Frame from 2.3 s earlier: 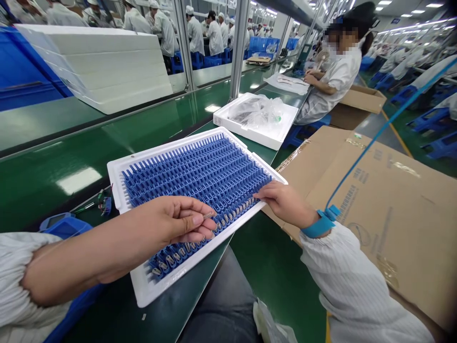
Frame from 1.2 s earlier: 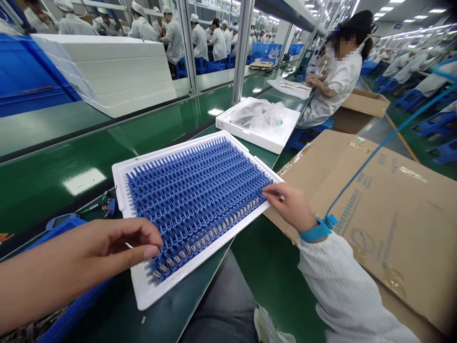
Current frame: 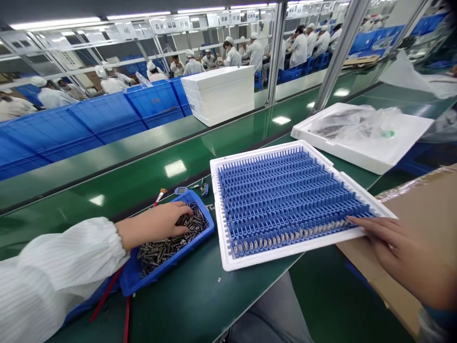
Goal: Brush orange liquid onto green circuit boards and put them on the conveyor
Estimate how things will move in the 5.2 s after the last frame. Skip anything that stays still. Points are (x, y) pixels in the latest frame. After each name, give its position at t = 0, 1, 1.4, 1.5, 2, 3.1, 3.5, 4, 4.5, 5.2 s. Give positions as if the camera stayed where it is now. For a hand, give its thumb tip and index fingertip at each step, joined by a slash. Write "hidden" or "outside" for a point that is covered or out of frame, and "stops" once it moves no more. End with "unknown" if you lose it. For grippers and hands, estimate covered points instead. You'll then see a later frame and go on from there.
handful of metal springs: (187, 219) (172, 208) (166, 211) (165, 214) (210, 242) (254, 231) (268, 228) (260, 222) (253, 216) (254, 221)
left hand: (187, 228)/(193, 215) (183, 199)/(177, 202) (177, 195)/(172, 206) (179, 198)/(174, 209) (231, 224)/(229, 232) unknown

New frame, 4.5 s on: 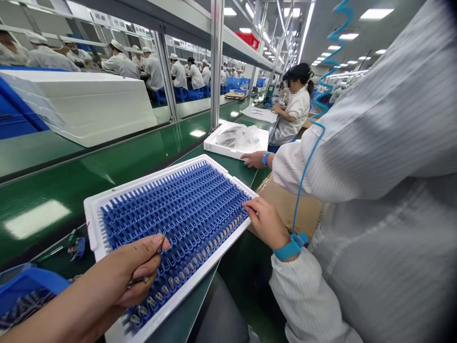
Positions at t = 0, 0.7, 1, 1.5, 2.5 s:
handful of metal springs: (143, 272) (144, 278) (153, 278) (182, 295) (171, 276)
left hand: (162, 234)/(161, 258) (164, 237)/(156, 269) (176, 238)/(158, 273) (208, 247)/(202, 277) (181, 253)/(183, 259)
right hand: (240, 206)/(242, 206) (236, 213)/(238, 211) (237, 212)/(238, 208) (204, 249)/(201, 249) (241, 207)/(242, 204)

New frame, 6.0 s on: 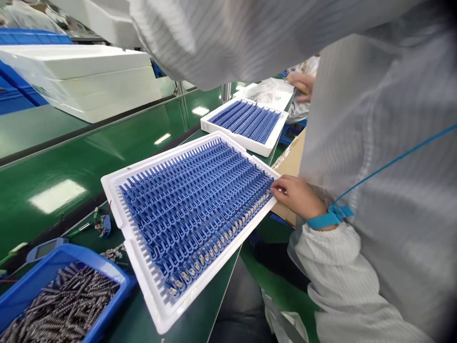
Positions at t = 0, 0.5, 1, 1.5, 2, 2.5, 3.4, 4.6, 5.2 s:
handful of metal springs: hidden hidden hidden (189, 249) (202, 268) (202, 282) (200, 260) (208, 264) (204, 261)
right hand: (267, 188)/(272, 190) (267, 188)/(272, 188) (197, 248)/(197, 226) (208, 248)/(197, 246) (226, 251)/(222, 262) (274, 202)/(271, 201) (274, 183)/(274, 181) (284, 185)/(281, 183) (269, 185)/(270, 183)

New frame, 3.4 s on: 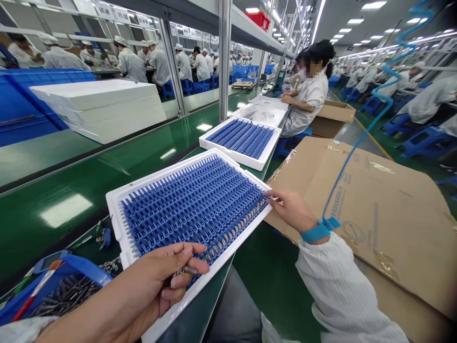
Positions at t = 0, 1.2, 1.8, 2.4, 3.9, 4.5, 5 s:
handful of metal springs: (186, 271) (190, 273) (188, 271) (198, 269) (202, 253) (209, 255) (210, 266)
left hand: (194, 249)/(202, 249) (209, 259)/(214, 263) (205, 262)/(211, 249) (216, 255)/(219, 244) (202, 247)/(205, 241) (212, 243)/(220, 243) (227, 241)/(217, 272)
right hand: (262, 197)/(264, 195) (269, 199)/(266, 198) (261, 199)/(263, 197) (220, 259)/(213, 255) (265, 194)/(267, 191) (264, 206)/(262, 204) (216, 256)/(211, 259)

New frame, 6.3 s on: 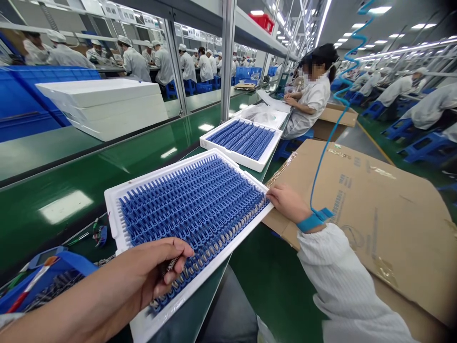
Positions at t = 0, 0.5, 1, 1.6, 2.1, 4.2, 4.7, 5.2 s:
red brush with orange tip: (27, 291) (27, 291) outside outside outside hidden (45, 260) hidden
thin red brush: hidden hidden outside outside hidden hidden (47, 289) hidden
handful of metal springs: (172, 264) outside hidden hidden hidden hidden hidden hidden
left hand: (186, 247)/(190, 256) (59, 317)/(48, 327) unknown
right hand: (263, 198)/(265, 194) (264, 205)/(262, 202) outside outside unknown

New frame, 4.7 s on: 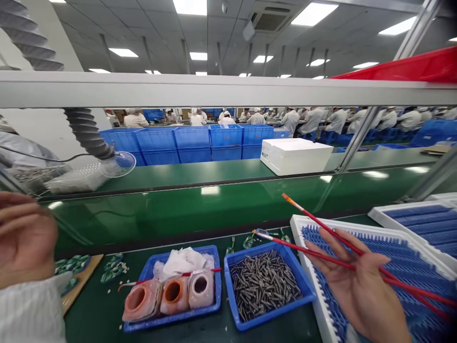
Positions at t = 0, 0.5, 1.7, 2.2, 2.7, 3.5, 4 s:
red brush with orange tip: (364, 255) (379, 308) (217, 299) outside outside (256, 299) (240, 307)
thin red brush: (350, 267) (349, 300) (263, 309) (230, 324) outside (286, 291) (279, 309)
green circuit board with wires: (145, 239) (136, 319) outside outside outside outside outside
right hand: (379, 249)/(333, 232) (387, 315)/(367, 304) (186, 297)/(173, 296) outside outside (215, 277)/(208, 275) (221, 299)/(206, 298)

